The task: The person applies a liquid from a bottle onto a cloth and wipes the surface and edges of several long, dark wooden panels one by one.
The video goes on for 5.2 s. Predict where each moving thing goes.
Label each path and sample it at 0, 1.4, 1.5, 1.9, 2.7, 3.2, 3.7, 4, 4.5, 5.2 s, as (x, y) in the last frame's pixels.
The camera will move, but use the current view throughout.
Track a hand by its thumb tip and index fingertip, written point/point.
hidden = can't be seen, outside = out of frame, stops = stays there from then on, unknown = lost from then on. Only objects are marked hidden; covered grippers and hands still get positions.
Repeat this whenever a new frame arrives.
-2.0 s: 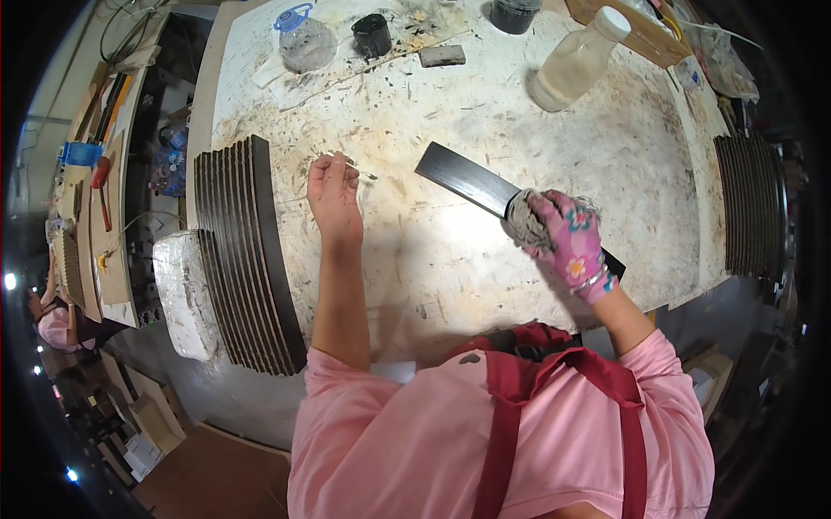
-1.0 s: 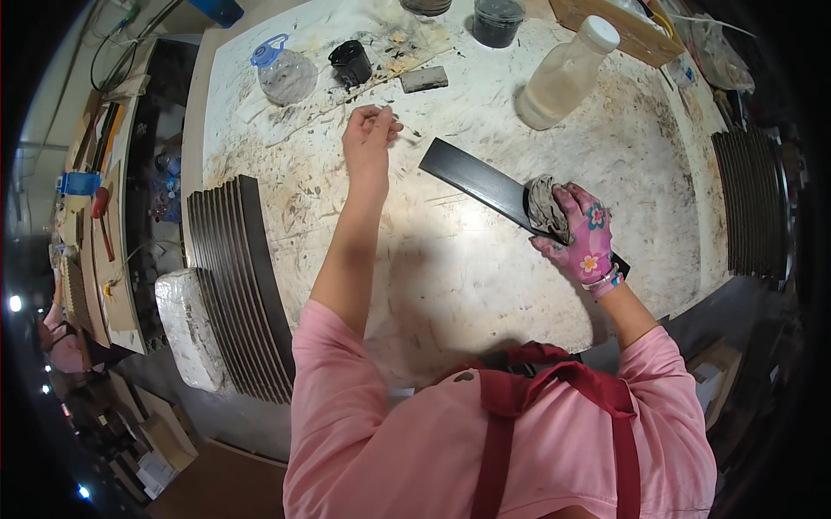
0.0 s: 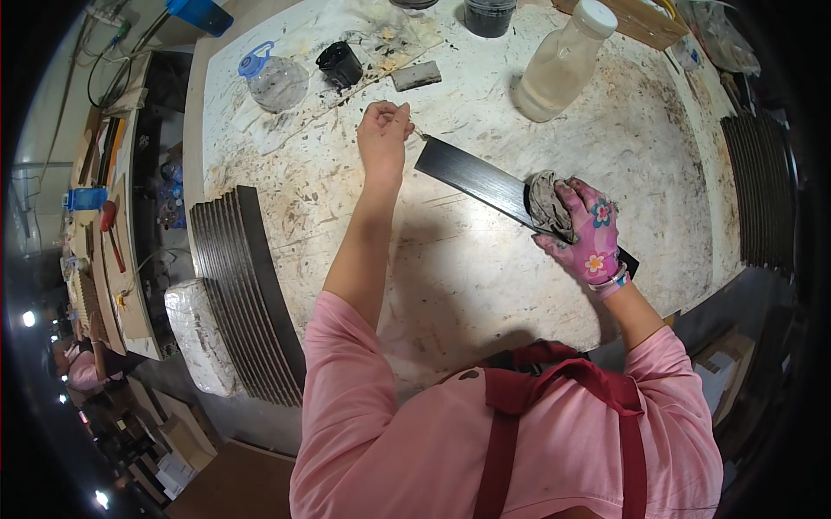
long dark wooden panel: (522, 202) (527, 205) (531, 205) (537, 266) (535, 262) (539, 255) (525, 267) (543, 265) (544, 271) (532, 277)
stained gray cloth: (549, 205) (601, 180) (620, 183) (509, 239) (412, 184) (449, 153) (410, 206) (528, 135) (559, 295) (558, 285)
left hand: (405, 104)/(397, 109) (554, 242)/(564, 208) (580, 266)/(593, 229) (587, 324)/(601, 296) (588, 317)/(599, 299) (588, 314)/(600, 290) (583, 319)/(595, 291) (581, 323)/(599, 293) (498, 267)/(526, 234) (478, 301)/(489, 265)
right hand: (543, 238)/(560, 186) (611, 174)/(607, 160) (636, 165)/(630, 151) (535, 255)/(524, 225) (433, 196)/(419, 185) (463, 170)/(461, 151) (426, 220)/(413, 207) (526, 144)/(517, 134) (575, 310)/(572, 290) (580, 302)/(582, 276)

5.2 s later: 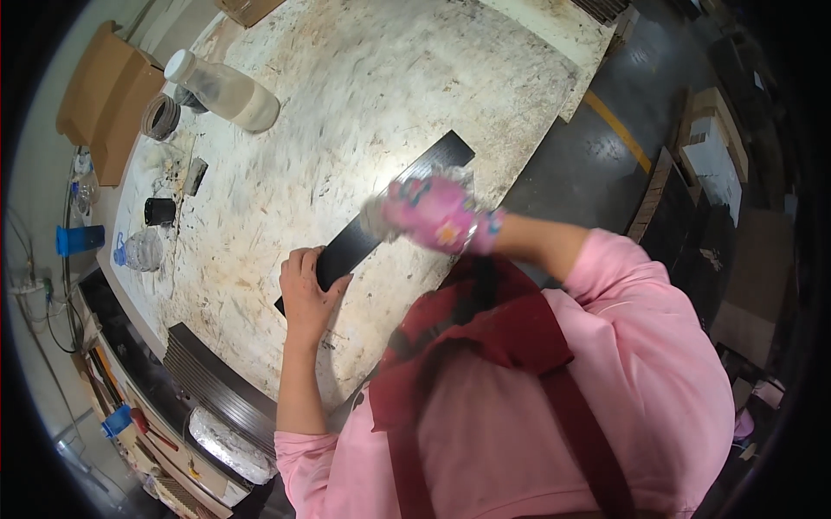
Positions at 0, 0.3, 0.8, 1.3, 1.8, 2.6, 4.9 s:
long dark wooden panel: (370, 226) (379, 216) (376, 218) (372, 219) (363, 222) (372, 206) (352, 252)
stained gray cloth: (382, 215) (497, 100) (461, 137) (500, 104) (461, 124) (447, 133) (364, 223)
right hand: (418, 210)/(400, 189) (494, 117)/(488, 106) (480, 158)/(475, 137) (499, 106)/(504, 95) (479, 136)/(476, 115) (481, 139)/(473, 135) (392, 232)/(371, 226)

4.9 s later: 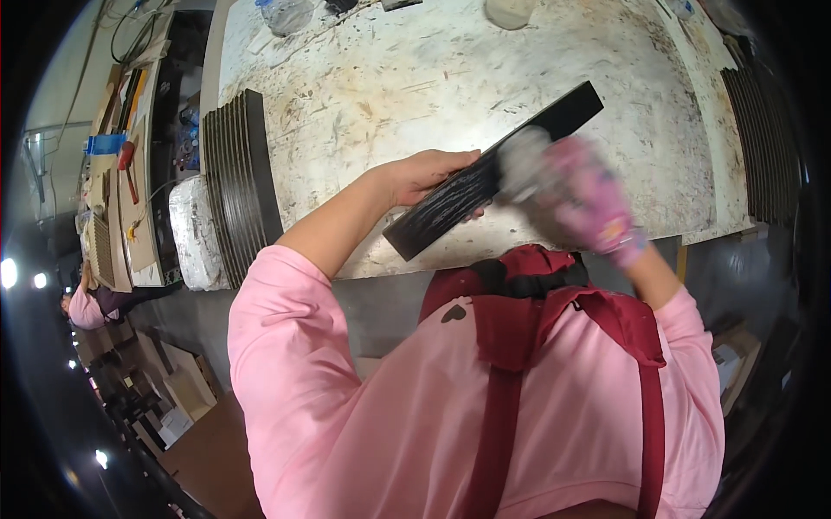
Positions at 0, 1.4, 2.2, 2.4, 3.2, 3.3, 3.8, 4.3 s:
long dark wooden panel: (491, 173) (519, 55) (460, 152) (455, 179) (472, 189) (473, 186) (529, 159) (521, 188)
stained gray cloth: (522, 163) (648, 128) (635, 118) stops
flat metal scraper blade: hidden hidden hidden hidden outside outside (688, 138) (681, 177)
left hand: (477, 154)/(493, 184) (498, 22)/(504, 14) (449, 144)/(455, 138) (457, 176)/(460, 170) (480, 190)/(474, 193) (480, 192)/(480, 206) (550, 196)/(553, 144) (561, 211)/(566, 167)
right hand: (549, 191)/(541, 172) (648, 172)/(639, 145) (714, 55)/(712, 57) (707, 16)/(706, 14) unknown

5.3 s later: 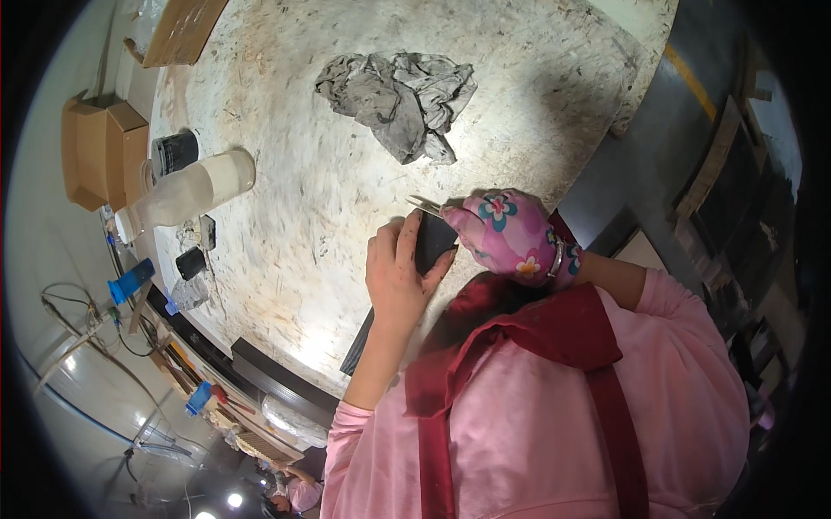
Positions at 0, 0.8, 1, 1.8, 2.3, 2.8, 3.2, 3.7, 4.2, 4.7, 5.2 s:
long dark wooden panel: (418, 259) (418, 258) (418, 259) (420, 259) (419, 258) (419, 257) (420, 254) (329, 354) (293, 332) (267, 288) (211, 286)
flat metal scraper blade: (431, 206) (430, 209) (430, 209) (431, 207) (441, 199) (437, 210) (434, 206) (424, 211) (432, 171) outside hidden
left hand: (447, 253)/(415, 213) (445, 255)/(416, 216) (444, 255)/(416, 216) (445, 255)/(417, 214) (446, 254)/(409, 217) (445, 256)/(410, 220) (444, 252)/(407, 216) (292, 345)/(324, 273) (217, 290)/(262, 256) (213, 273)/(256, 227) (149, 285)/(203, 233)
right hand: (469, 237)/(453, 214) (464, 241)/(451, 224) (463, 244)/(450, 225) (462, 239)/(456, 227) (467, 223)/(472, 217) (459, 231)/(466, 225) (462, 228)/(469, 219) (461, 226)/(445, 210) (462, 184)/(460, 174) outside outside

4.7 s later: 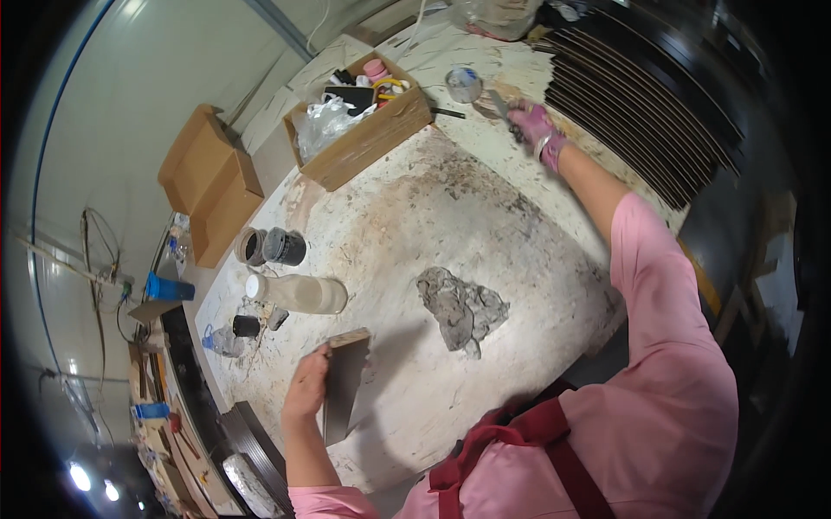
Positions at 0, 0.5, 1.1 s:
long dark wooden panel: (341, 385) (311, 366) (313, 343)
left hand: (318, 360)/(345, 346) (269, 340)/(310, 330) (261, 287)/(288, 275)
right hand: (504, 112)/(502, 111) (467, 71)/(468, 73) (420, 300)/(397, 275)

